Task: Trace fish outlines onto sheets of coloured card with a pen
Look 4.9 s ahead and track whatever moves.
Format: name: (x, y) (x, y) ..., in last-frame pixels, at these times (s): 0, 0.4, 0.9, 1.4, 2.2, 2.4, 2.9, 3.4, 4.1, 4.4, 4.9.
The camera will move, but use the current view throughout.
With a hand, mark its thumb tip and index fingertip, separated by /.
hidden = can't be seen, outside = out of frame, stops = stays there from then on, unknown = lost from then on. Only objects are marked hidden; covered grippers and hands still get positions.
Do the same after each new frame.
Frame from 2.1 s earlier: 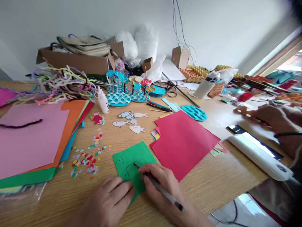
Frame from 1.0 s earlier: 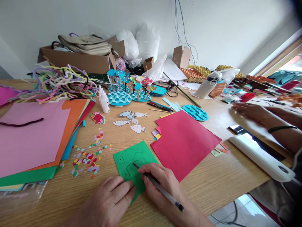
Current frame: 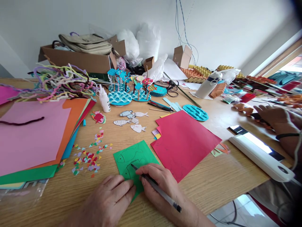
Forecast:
black ballpoint pen: (157, 187) (177, 185) (168, 192) (165, 198) (164, 199) (164, 199) (165, 200) (167, 200) (170, 199) (171, 199) (168, 202)
left hand: (129, 200)/(140, 190) (124, 195)/(139, 189) (120, 199)/(137, 193) (122, 201)/(137, 192) (122, 202)/(138, 192) (123, 203)/(138, 191) (122, 203)/(138, 192) (121, 201)/(138, 192) (126, 204)/(138, 193) (122, 203)/(138, 194) (122, 200)/(138, 192)
right hand: (144, 177)/(136, 175) (158, 174)/(154, 172) (151, 186)/(146, 187) (148, 188)/(142, 191) (148, 188)/(142, 191) (149, 189)/(142, 191) (149, 189)/(142, 190) (152, 188)/(144, 189) (154, 186)/(148, 189) (155, 186)/(148, 187) (149, 190)/(144, 191)

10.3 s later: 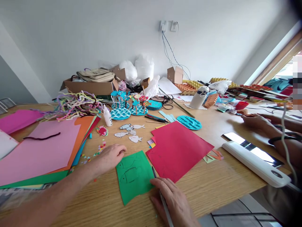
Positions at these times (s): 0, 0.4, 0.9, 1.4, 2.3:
black ballpoint pen: (162, 197) (161, 198) (162, 198) (165, 183) (156, 187)
left hand: (122, 152)/(127, 154) (124, 152)/(130, 153) (128, 157)/(134, 157) (107, 183)/(111, 167) (122, 172)/(125, 160)
right hand: (156, 192)/(149, 183) (156, 192)/(149, 184) (156, 191)/(149, 183) (157, 178)/(156, 164) (150, 186)/(151, 167)

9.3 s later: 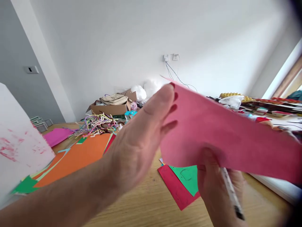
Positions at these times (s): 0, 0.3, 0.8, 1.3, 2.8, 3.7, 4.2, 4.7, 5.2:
black ballpoint pen: (230, 194) (251, 199) hidden hidden (170, 187) (162, 178) (162, 176) (163, 176) (163, 179)
light pink card sheet: (222, 136) (206, 147) (187, 176) (181, 197) (181, 192) stops
left hand: (167, 98)/(182, 87) (138, 132)/(133, 125) (149, 168)/(149, 157) (141, 196)/(144, 175) (146, 204)/(157, 200) (132, 153)/(135, 150) (136, 151)/(135, 148) (152, 145)/(152, 142) unknown

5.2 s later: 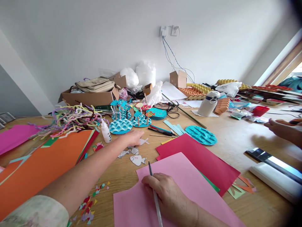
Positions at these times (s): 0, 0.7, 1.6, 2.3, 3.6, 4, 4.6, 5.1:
black ballpoint pen: (155, 195) (173, 177) (148, 195) (144, 195) (146, 197) stops
white paper fish template: (139, 148) (136, 164) (127, 210) (129, 205) stops
right hand: (152, 189)/(143, 187) (159, 166)/(157, 164) (141, 193)/(140, 189) (143, 193)/(137, 191) (142, 193)/(137, 197) stops

